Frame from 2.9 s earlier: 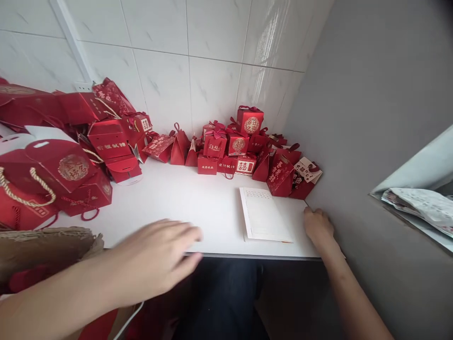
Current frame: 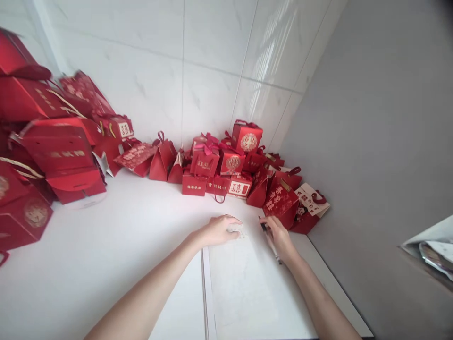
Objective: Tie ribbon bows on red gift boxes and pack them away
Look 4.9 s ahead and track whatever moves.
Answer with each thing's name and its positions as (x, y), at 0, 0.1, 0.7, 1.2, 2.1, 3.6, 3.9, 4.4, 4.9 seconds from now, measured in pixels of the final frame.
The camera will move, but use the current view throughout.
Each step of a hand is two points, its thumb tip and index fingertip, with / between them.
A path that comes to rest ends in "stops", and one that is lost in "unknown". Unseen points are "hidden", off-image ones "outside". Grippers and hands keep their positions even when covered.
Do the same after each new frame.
clear pen with black grip: (270, 240) (254, 247) (254, 247) (254, 247) (254, 247) hidden hidden hidden hidden
red floral gift box with red ribbon: (258, 190) (258, 190) (258, 190) (256, 191) (223, 227) (217, 230) stops
left hand: (237, 234)/(241, 226) (231, 224)/(235, 220) (203, 211)/(205, 217) (205, 212)/(207, 219) (219, 208)/(214, 207) (216, 209)/(226, 197) (217, 208)/(225, 198) (217, 206)/(218, 188) (217, 205)/(215, 204)
right hand: (265, 225)/(260, 224) (268, 225)/(258, 224) (228, 177)/(224, 177) (263, 178)/(264, 182) (239, 200)/(237, 206) (231, 213)/(221, 206) (234, 212)/(224, 211) (228, 208)/(225, 208) (228, 209)/(226, 204)

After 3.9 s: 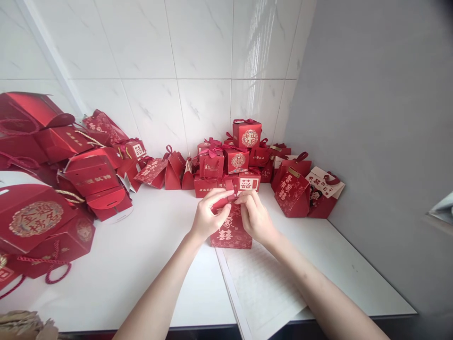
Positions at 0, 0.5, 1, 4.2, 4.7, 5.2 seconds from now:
left hand: (228, 203)/(234, 193) (228, 202)/(225, 186) (228, 201)/(226, 200) unknown

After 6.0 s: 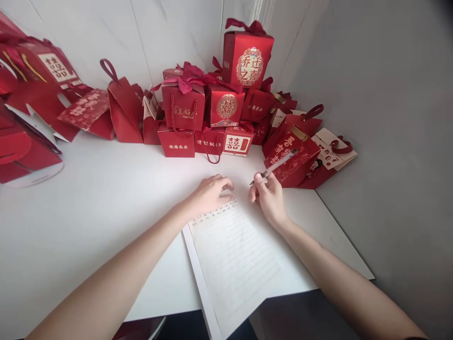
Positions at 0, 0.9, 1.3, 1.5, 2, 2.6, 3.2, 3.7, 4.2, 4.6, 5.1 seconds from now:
lined paper notebook: (230, 264) (229, 264) (229, 265) (231, 265) (224, 264) stops
clear pen with black grip: (273, 167) (236, 194) (234, 195) (233, 195) (238, 193) (255, 213) (255, 229) (250, 192) stops
left hand: (233, 197)/(232, 192) (229, 197)/(234, 188) (228, 198)/(234, 191) (226, 199)/(234, 192) (228, 199)/(234, 195) (231, 196)/(224, 194) (233, 200)/(228, 189) (232, 205)/(232, 203) stops
right hand: (254, 172)/(258, 179) (232, 195)/(243, 205) (235, 196)/(244, 206) (236, 196)/(246, 205) (233, 186)/(245, 195) (239, 202)/(246, 202) (235, 220)/(248, 212) (240, 189)/(255, 202) (241, 196)/(254, 204) stops

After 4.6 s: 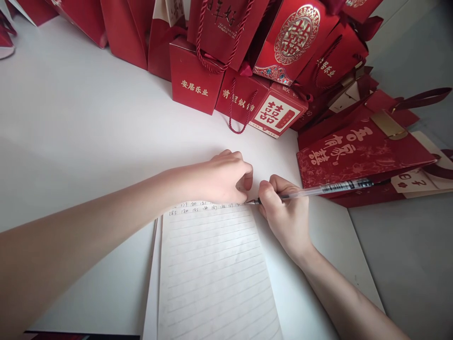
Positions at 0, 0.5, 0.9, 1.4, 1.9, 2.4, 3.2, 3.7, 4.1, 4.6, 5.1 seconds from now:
lined paper notebook: (211, 272) (211, 272) (210, 272) (211, 272) outside stops
red floral gift box with gold ribbon: (357, 153) (357, 153) (357, 153) (357, 153) (357, 153) (348, 158) (232, 164) (246, 167) (215, 181) (215, 185) (216, 188)
left hand: (245, 195)/(243, 192) (245, 192)/(247, 192) (250, 192)/(247, 195) (244, 192)/(248, 193) (238, 187)/(242, 189) (239, 174)/(241, 178) (245, 54)/(243, 57) unknown
right hand: (262, 184)/(279, 205) (262, 183)/(279, 204) (262, 184)/(275, 206) (263, 185)/(282, 204) (276, 175)/(274, 171) (411, 151)/(429, 142) (296, 133)/(287, 127) (316, 140)/(327, 118) (267, 148)/(271, 133) (270, 154)/(275, 147) (269, 148)/(269, 153)

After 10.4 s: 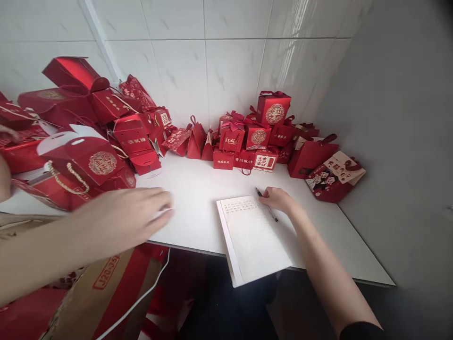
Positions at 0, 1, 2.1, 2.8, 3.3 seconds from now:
clear pen with black grip: (267, 205) (247, 198) (247, 201) (264, 194) (259, 196)
right hand: (262, 200)/(264, 200) (228, 198)/(230, 206) (228, 211)/(237, 217) (251, 186)/(250, 186) (338, 169)/(351, 157)

